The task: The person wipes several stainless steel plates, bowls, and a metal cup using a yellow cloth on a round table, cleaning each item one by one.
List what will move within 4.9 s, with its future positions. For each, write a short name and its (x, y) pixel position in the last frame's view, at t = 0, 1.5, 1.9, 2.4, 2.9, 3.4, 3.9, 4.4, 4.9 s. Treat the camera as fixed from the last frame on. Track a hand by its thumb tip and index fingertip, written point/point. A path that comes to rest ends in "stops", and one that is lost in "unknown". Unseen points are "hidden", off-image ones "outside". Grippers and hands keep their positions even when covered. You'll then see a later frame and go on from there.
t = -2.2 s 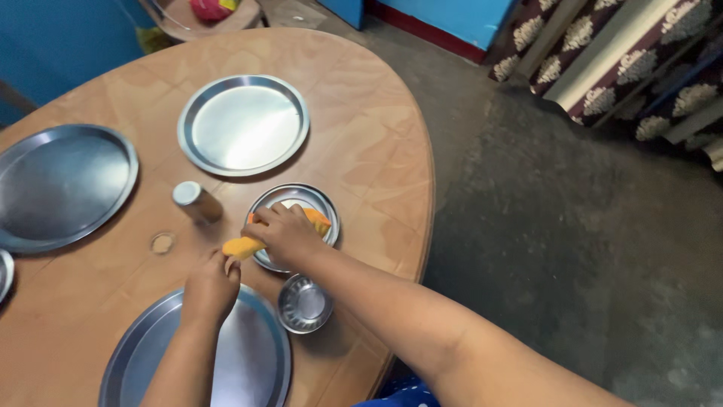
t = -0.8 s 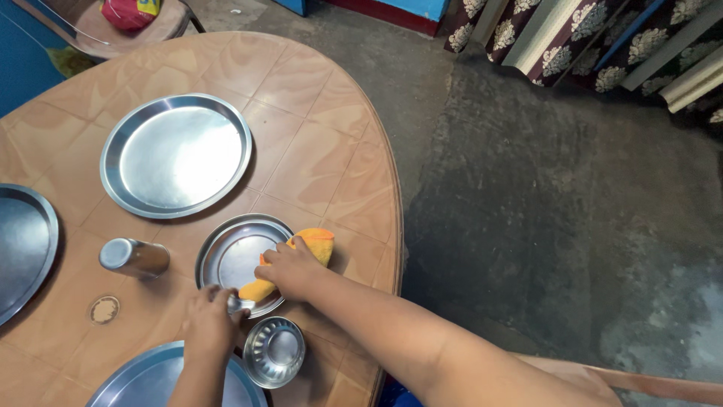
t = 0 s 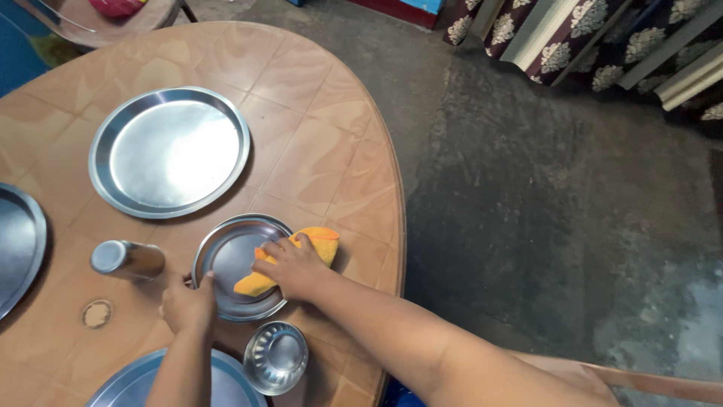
yellow cloth: (291, 259) outside outside outside outside outside outside outside outside
small steel plate: (244, 267) outside outside outside outside outside outside outside outside
left hand: (211, 274)/(191, 277) outside outside outside outside outside outside outside outside
right hand: (285, 284)/(256, 269) outside outside outside outside outside outside outside outside

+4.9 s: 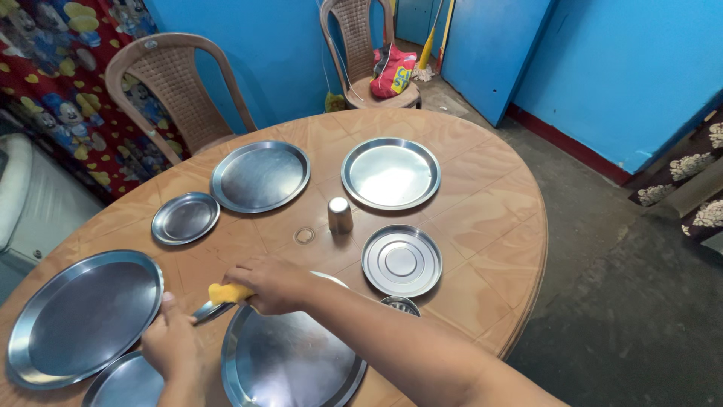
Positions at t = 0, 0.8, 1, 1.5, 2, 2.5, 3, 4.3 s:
yellow cloth: (234, 293) (235, 279) (230, 274) (242, 279) (241, 283) (239, 272) (250, 265) (296, 281)
small steel plate: (215, 309) (221, 298) (224, 288) (218, 296) (211, 301) (230, 282) (242, 277) (238, 265)
left hand: (168, 293)/(191, 315) (171, 283)/(193, 297) (201, 265)/(208, 276) (166, 276)/(190, 288) (102, 311)/(170, 309) (191, 261)/(210, 271) (226, 260)/(223, 274) (212, 290)/(192, 262)
right hand: (242, 306)/(225, 285) (233, 292)/(221, 267) (234, 287)/(221, 264) (234, 286)/(221, 257) (230, 291)/(216, 260) (243, 281)/(225, 257) (250, 277)/(234, 250) (269, 290)/(254, 264)

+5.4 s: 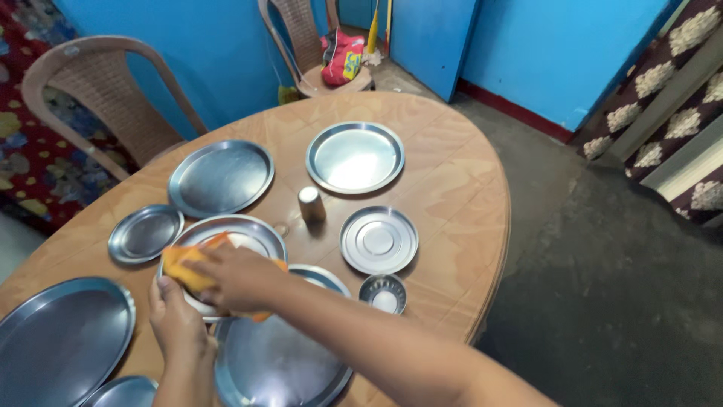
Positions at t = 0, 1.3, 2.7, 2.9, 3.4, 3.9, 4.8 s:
yellow cloth: (203, 266) (209, 218) (203, 239) (199, 241) (201, 238) (205, 220) (213, 245)
small steel plate: (224, 265) (224, 233) (217, 248) (215, 249) (215, 249) (235, 224) (224, 244)
left hand: (159, 277)/(173, 260) (171, 246)/(175, 238) (168, 262)/(168, 257) (165, 262)/(167, 255) (163, 264)/(162, 259) (183, 232)/(186, 221) (178, 255)/(178, 245)
right hand: (208, 293)/(197, 255) (210, 243)/(189, 215) (203, 258)/(185, 233) (201, 260)/(181, 235) (201, 259)/(181, 236) (209, 239)/(185, 215) (212, 265)/(201, 235)

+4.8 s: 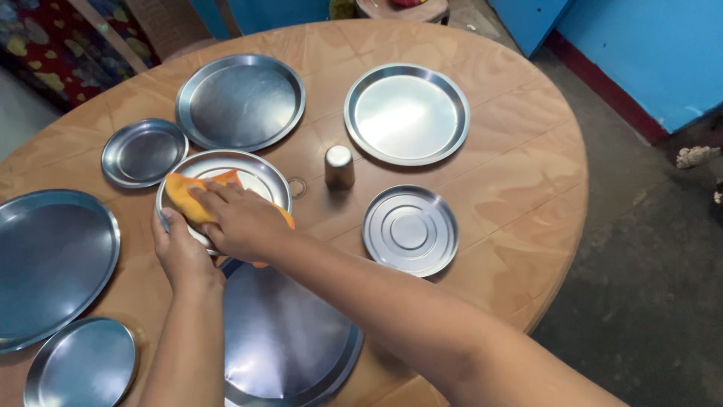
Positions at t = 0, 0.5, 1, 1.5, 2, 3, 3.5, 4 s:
yellow cloth: (211, 201) (211, 191) (220, 165) (199, 194) (249, 262) (253, 269) (241, 282) (218, 310)
small steel plate: (225, 202) (230, 207) (215, 186) (220, 195) (256, 253) (263, 254) (233, 264) (211, 273)
left hand: (164, 209)/(168, 193) (171, 213)/(186, 196) (173, 194)/(168, 171) (169, 229)/(170, 206) (202, 289)/(205, 259) (213, 276)/(226, 253) (187, 300)/(191, 271) (185, 291)/(178, 276)
right hand: (206, 226)/(198, 185) (221, 219)/(195, 182) (223, 181)/(221, 150) (199, 218)/(183, 185) (251, 300)/(231, 262) (255, 301)/(239, 283) (250, 309)/(232, 289) (262, 330)/(224, 322)

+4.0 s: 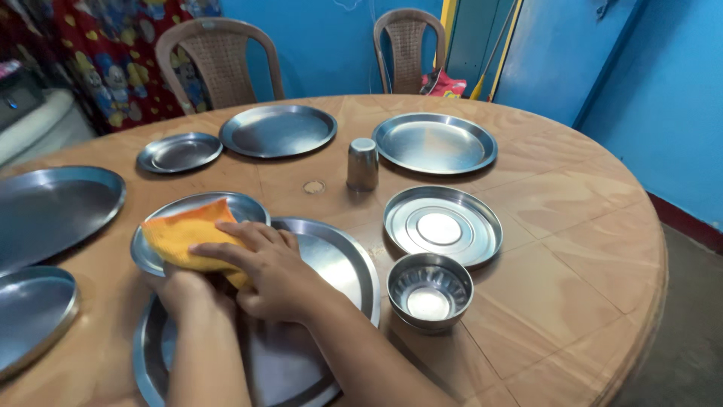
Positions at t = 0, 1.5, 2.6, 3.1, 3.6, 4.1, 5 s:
yellow cloth: (194, 236) (208, 240) (192, 208) (182, 185) (184, 149) (206, 115) (195, 137)
small steel plate: (201, 234) (217, 229) (236, 189) (221, 193) (205, 196) (208, 170) (204, 179)
left hand: (164, 237)/(163, 231) (170, 231)/(204, 215) (162, 210)/(191, 192) (172, 210)/(200, 195) (171, 200)/(204, 198) (127, 106)/(161, 139) (132, 121)/(171, 154)
right hand: (240, 297)/(196, 251) (249, 269)/(212, 242) (220, 231)/(187, 186) (209, 193)/(175, 168) (209, 175)/(187, 138) (187, 134)/(194, 113) (189, 158)/(186, 129)

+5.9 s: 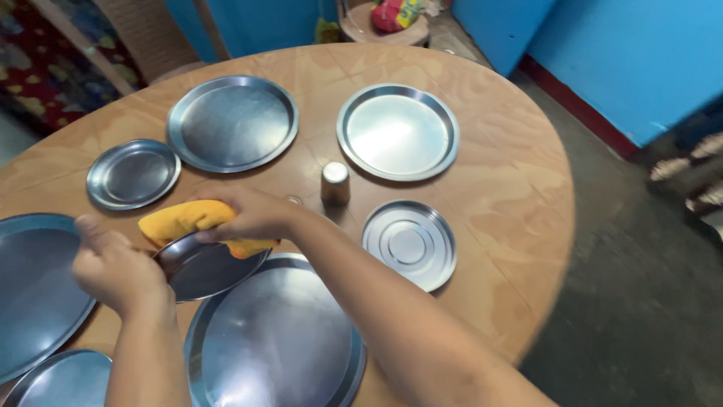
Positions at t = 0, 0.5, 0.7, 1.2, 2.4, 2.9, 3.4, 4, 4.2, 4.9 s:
yellow cloth: (198, 222) (175, 219) (180, 215) (232, 294) (239, 328) (245, 349) (252, 364) (255, 365) (256, 358) (253, 360)
small steel plate: (210, 262) (212, 259) (192, 261) (205, 322) (247, 323) (211, 323) (205, 320) (218, 318) stops
left hand: (80, 223)/(129, 250) (121, 238)/(150, 251) (112, 253)/(140, 257) (78, 370)/(127, 293) (190, 365)/(217, 314) (162, 376)/(176, 325) (177, 350)/(176, 334) (193, 341)/(211, 318) (189, 351)/(211, 319) (191, 356)/(199, 324)
right hand: (199, 248)/(180, 213) (191, 246)/(174, 201) (184, 239)/(169, 196) (234, 320)/(229, 278) (245, 357)/(239, 320) (246, 367)/(249, 327) (283, 376)/(254, 368) (287, 369)/(264, 368) (286, 354)/(261, 362) (284, 359)/(260, 360)

